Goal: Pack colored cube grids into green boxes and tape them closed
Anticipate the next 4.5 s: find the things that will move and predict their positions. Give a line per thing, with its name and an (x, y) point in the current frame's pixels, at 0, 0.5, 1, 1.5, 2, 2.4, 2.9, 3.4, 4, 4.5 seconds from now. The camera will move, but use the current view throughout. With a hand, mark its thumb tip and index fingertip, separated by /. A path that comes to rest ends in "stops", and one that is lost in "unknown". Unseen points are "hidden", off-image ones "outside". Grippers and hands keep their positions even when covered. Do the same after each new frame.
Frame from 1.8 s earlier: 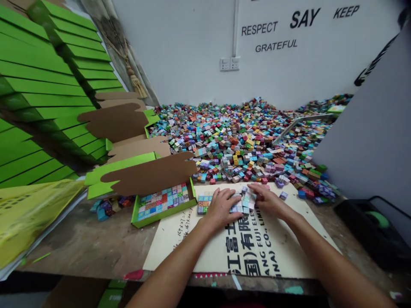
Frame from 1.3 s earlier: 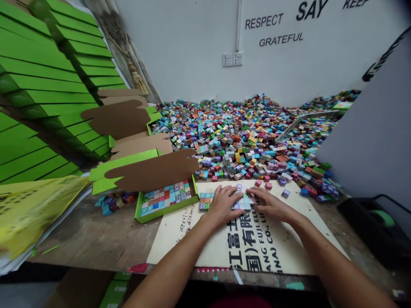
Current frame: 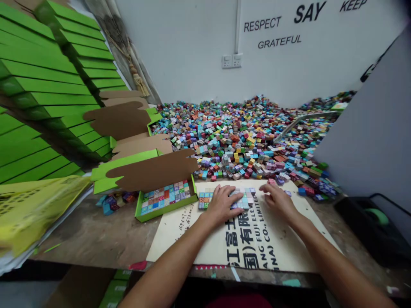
flat grid of colored cubes: (225, 199) (225, 200) (229, 202) (229, 201) (260, 221) (256, 220) (252, 219) stops
open green box with brown lid: (166, 197) (166, 197) (166, 197) (166, 198) (187, 197) (194, 197) (195, 195) (190, 195) (188, 198) (187, 198)
short strip of red and purple cubes: hidden (282, 195) (282, 195) (282, 195) (282, 195) (282, 195) (285, 192) (251, 186) (240, 186) (208, 189)
left hand: (243, 211)/(244, 195) (243, 212)/(244, 196) (240, 213)/(239, 192) (181, 207)/(182, 202) (205, 207)/(206, 206) (229, 229)/(231, 208) (222, 201)/(222, 197) (216, 200)/(217, 201) (209, 195)/(211, 194) (211, 208)/(213, 203)
right hand: (266, 197)/(256, 191) (261, 211)/(258, 210) (249, 206)/(250, 205) (202, 216)/(200, 194) (231, 236)/(223, 211) (283, 217)/(272, 197) (292, 194)/(287, 187) (250, 190)/(250, 189) (239, 190)/(233, 184) (213, 192)/(207, 187)

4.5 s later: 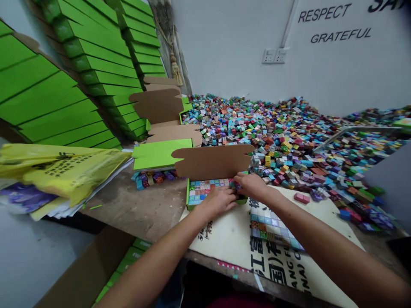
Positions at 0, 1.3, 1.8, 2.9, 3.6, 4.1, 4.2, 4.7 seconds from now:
right hand: (240, 189)/(234, 183) (240, 193)/(237, 190) (239, 194)/(236, 187) (236, 181)/(232, 180) (236, 182)/(233, 181) (238, 191)/(233, 188) (243, 187)/(238, 184) (260, 179)/(262, 177)

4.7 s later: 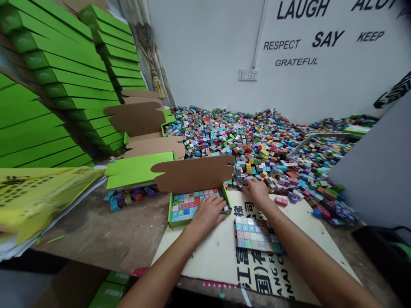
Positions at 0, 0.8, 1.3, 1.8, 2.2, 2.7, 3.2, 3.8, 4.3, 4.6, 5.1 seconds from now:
small cluster of mauve cubes: hidden hidden hidden hidden (260, 185) (249, 200) (251, 201) (249, 206) (229, 192) hidden hidden
right hand: (244, 187)/(246, 186) (248, 184)/(247, 183) (236, 186)/(234, 182) (260, 180)/(260, 177) (262, 185)/(259, 182) (256, 200)/(249, 194) (262, 200)/(258, 195) (253, 207)/(244, 201) (234, 196)/(229, 186) (223, 193)/(219, 190) (225, 199)/(222, 196)

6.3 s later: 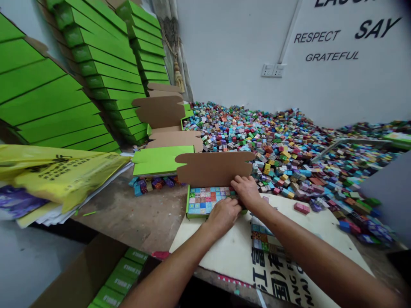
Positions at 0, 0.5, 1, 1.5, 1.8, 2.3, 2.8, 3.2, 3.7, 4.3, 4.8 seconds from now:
flat grid of colored cubes: (270, 235) (270, 235) (302, 241) (306, 248) (290, 235) (217, 200) stops
left hand: (239, 213)/(240, 213) (241, 212)/(243, 210) (263, 255)/(266, 217) (271, 261)/(275, 228) (250, 249)/(257, 215) (200, 214)/(205, 190) (198, 219)/(197, 194) (198, 215)/(196, 194) (200, 216)/(200, 197) stops
right hand: (235, 186)/(234, 188) (252, 188)/(245, 184) (331, 268)/(308, 224) (321, 270)/(303, 231) (303, 249)/(289, 214) (237, 207)/(229, 188) (242, 206)/(240, 188) (238, 206)/(237, 191) (246, 205)/(240, 195) (246, 204)/(242, 197) (247, 205)/(244, 200)

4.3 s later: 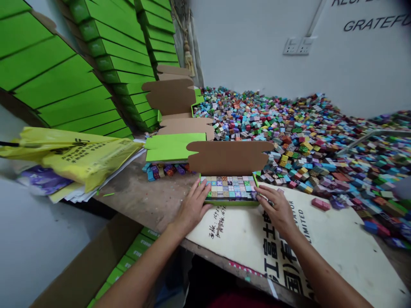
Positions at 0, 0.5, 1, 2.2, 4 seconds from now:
flat grid of colored cubes: (229, 187) (228, 188) (226, 190) (232, 188) (241, 179)
open green box with brown lid: (229, 188) (229, 188) (227, 191) (236, 189) (321, 167)
left hand: (210, 204)/(212, 185) (210, 204)/(211, 186) (214, 210)/(214, 177) (220, 210)/(221, 179) unknown
right hand: (260, 195)/(255, 188) (260, 197)/(257, 191) (235, 211)/(229, 181) (263, 216)/(258, 199) unknown

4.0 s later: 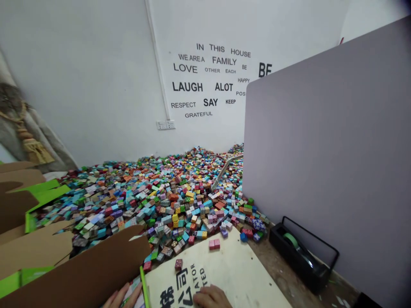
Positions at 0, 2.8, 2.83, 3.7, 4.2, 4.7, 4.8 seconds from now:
flat grid of colored cubes: (132, 297) (132, 297) (132, 297) (132, 297) (132, 297) (132, 297) outside
open green box with brown lid: (109, 289) (109, 289) (109, 289) (109, 289) (109, 289) (109, 289) outside

